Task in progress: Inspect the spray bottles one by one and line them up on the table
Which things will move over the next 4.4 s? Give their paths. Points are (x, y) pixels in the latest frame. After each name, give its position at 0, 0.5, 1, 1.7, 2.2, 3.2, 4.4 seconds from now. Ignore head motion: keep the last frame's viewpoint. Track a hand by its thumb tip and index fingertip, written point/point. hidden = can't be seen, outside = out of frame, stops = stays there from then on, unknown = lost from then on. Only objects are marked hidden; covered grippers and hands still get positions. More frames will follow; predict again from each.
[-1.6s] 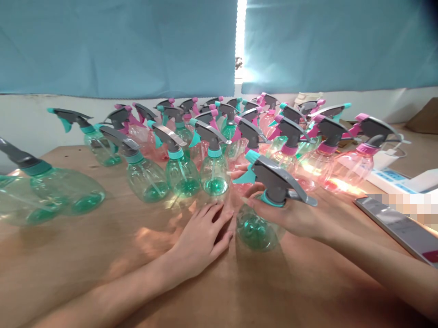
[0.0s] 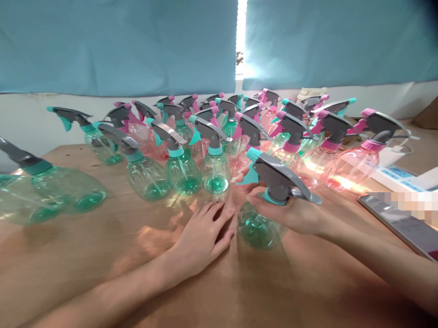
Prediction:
green spray bottle: (266, 209) (267, 210) (266, 208) (266, 208) (265, 208) (267, 210) (121, 269)
left hand: (231, 230)/(236, 212) (230, 230)/(235, 214) (231, 230)/(237, 211) (231, 230)/(237, 211) (231, 230)/(238, 210) (231, 228)/(237, 212) (139, 294)/(120, 245)
right hand: (251, 196)/(251, 199) (254, 194)/(252, 205) (254, 196)/(252, 199) (251, 196)/(251, 198) (250, 195)/(247, 194) (254, 196)/(250, 194) (27, 293)/(72, 237)

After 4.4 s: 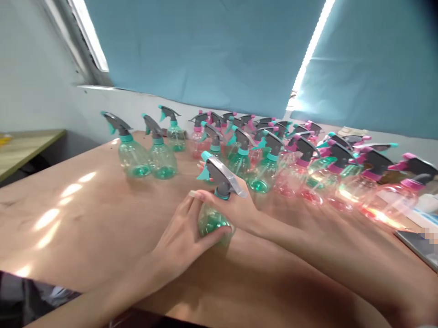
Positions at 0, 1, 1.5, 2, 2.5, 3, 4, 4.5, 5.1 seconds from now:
green spray bottle: (218, 206) (185, 160) (187, 157) (186, 153) stops
green spray bottle: (215, 152) (209, 158) (211, 161) (231, 191) (285, 209) (312, 209) (313, 204) stops
left hand: (226, 225)/(215, 193) (188, 169)/(178, 157) (190, 165)/(183, 154) (234, 210)/(225, 177) (296, 239)/(290, 192) (325, 240)/(315, 197) (276, 230)/(275, 204) stops
right hand: (194, 192)/(202, 176) (208, 138)/(209, 128) (209, 139)/(206, 129) (230, 163)/(226, 152) (303, 210)/(295, 176) (316, 185)/(318, 178) (313, 178)/(299, 182) unknown

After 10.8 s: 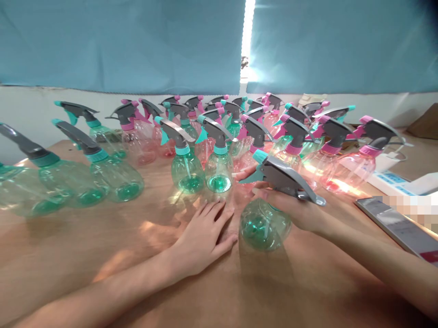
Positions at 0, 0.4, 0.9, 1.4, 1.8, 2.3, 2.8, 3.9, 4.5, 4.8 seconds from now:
right hand: (255, 192)/(240, 179) (254, 192)/(240, 181) (254, 191)/(244, 185) (258, 187)/(260, 193) (260, 189)/(258, 192) (257, 189)/(244, 176) (258, 188)/(244, 182) (256, 189)/(244, 177) (256, 188)/(255, 196) (258, 187)/(253, 189)

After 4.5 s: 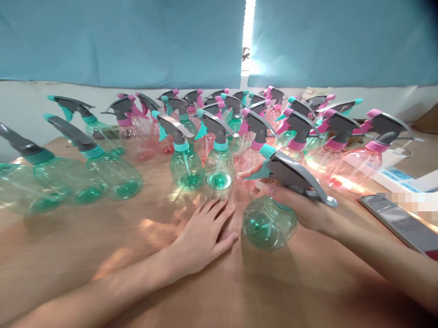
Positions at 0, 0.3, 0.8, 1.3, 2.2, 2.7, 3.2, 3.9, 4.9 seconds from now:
green spray bottle: (274, 207) (274, 208) (276, 208) (274, 205) (274, 205) (274, 205) (276, 209) (277, 210) (242, 219)
right hand: (257, 186)/(256, 193) (260, 184)/(255, 187) (263, 183)/(276, 193) (260, 187)/(247, 171) (259, 187)/(246, 172) (260, 188)/(247, 175) (264, 186)/(265, 192) (254, 191)/(248, 177) (230, 239)/(239, 208)

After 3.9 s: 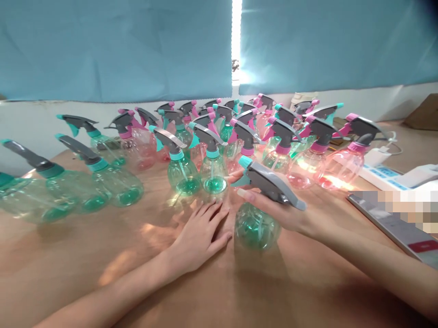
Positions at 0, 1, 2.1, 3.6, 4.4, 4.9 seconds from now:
green spray bottle: (260, 211) (231, 221) (144, 187) (142, 176) stops
green spray bottle: (181, 166) (181, 166) (181, 166) (179, 169) (179, 174) (187, 192)
left hand: (230, 233)/(230, 209) (203, 252)/(204, 230) (139, 241)/(144, 224) (149, 229)/(154, 216) (148, 228)/(154, 215) (163, 224)/(169, 213)
right hand: (238, 195)/(234, 183) (220, 239)/(228, 211) (133, 196)/(139, 167) (160, 145)/(169, 133) (165, 145)/(169, 135) (169, 161)/(173, 151)

